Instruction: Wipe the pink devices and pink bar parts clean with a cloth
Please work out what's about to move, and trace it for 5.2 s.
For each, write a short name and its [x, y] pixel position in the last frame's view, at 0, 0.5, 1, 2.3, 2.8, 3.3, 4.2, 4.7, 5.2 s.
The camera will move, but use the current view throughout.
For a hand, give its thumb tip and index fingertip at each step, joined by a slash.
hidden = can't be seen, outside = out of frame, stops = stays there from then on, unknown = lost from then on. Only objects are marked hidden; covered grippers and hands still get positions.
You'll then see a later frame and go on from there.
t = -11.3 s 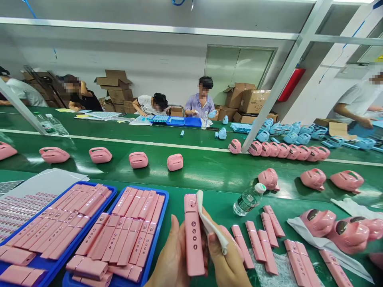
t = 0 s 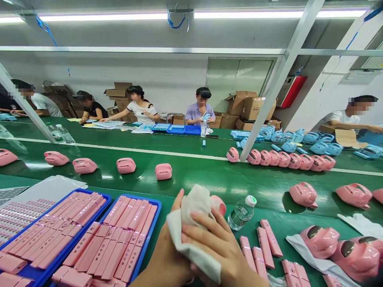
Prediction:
white wiping cloth: [193, 231] [199, 235] [230, 216] hidden hidden hidden [201, 264] [233, 277] outside
pink device with handle: [206, 223] [204, 222] [202, 220] [195, 169] [202, 174] stops
pink device with handle: [163, 171] [163, 171] [163, 171] [163, 171] [175, 141] [183, 184] [175, 268] [186, 285] [205, 278]
right hand: [196, 252]/[185, 235] [195, 261]/[187, 240] [223, 224]/[212, 210] unknown

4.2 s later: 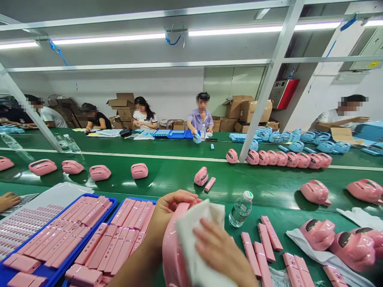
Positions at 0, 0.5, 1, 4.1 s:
white wiping cloth: [200, 239] [226, 246] [256, 253] [215, 206]
pink device with handle: [180, 251] [190, 283] [213, 264] [200, 229]
left hand: [198, 210]/[191, 204] [213, 239]/[201, 221] [193, 260]/[196, 216] [191, 217]/[207, 217]

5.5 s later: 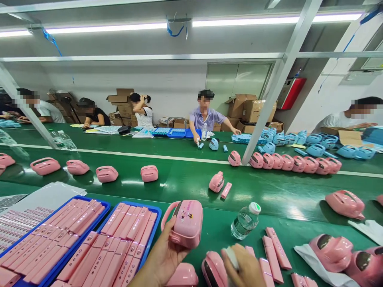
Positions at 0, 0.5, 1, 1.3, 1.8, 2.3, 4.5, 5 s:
white wiping cloth: [232, 257] [219, 230] [211, 215] [199, 197] [204, 215] [227, 246] [224, 266] [246, 246]
pink device with handle: [184, 223] [179, 187] [182, 177] [190, 179] stops
pink bar part: [251, 255] [222, 226] [207, 212] [194, 185] [201, 185] stops
pink bar part: hidden hidden hidden hidden hidden [164, 234] outside outside
left hand: [179, 217]/[184, 218] [179, 184]/[179, 185] [182, 179]/[179, 177] [183, 202]/[178, 193] [142, 227]/[140, 223] [167, 231]/[170, 228] [204, 259]/outside outside

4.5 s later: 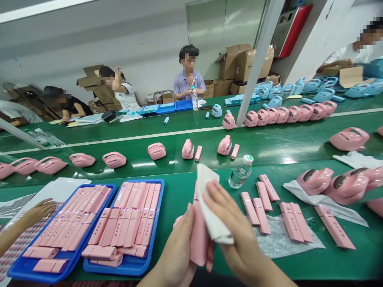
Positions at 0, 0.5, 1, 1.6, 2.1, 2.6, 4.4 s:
white wiping cloth: [212, 207] [235, 190] [210, 218] [237, 238] [251, 232] [256, 251] [232, 202]
pink bar part: [199, 227] [204, 233] [196, 246] [204, 253] [206, 252] [207, 250] [192, 213]
left hand: [196, 206]/[213, 231] [206, 225]/[213, 232] [210, 232]/[211, 209] [208, 260]/[221, 226] unknown
right hand: [214, 236]/[201, 206] [247, 185]/[238, 173] [220, 242]/[206, 207] [233, 244]/[222, 234] [244, 237]/[231, 207] [229, 252]/[229, 214] [234, 207]/[227, 193]

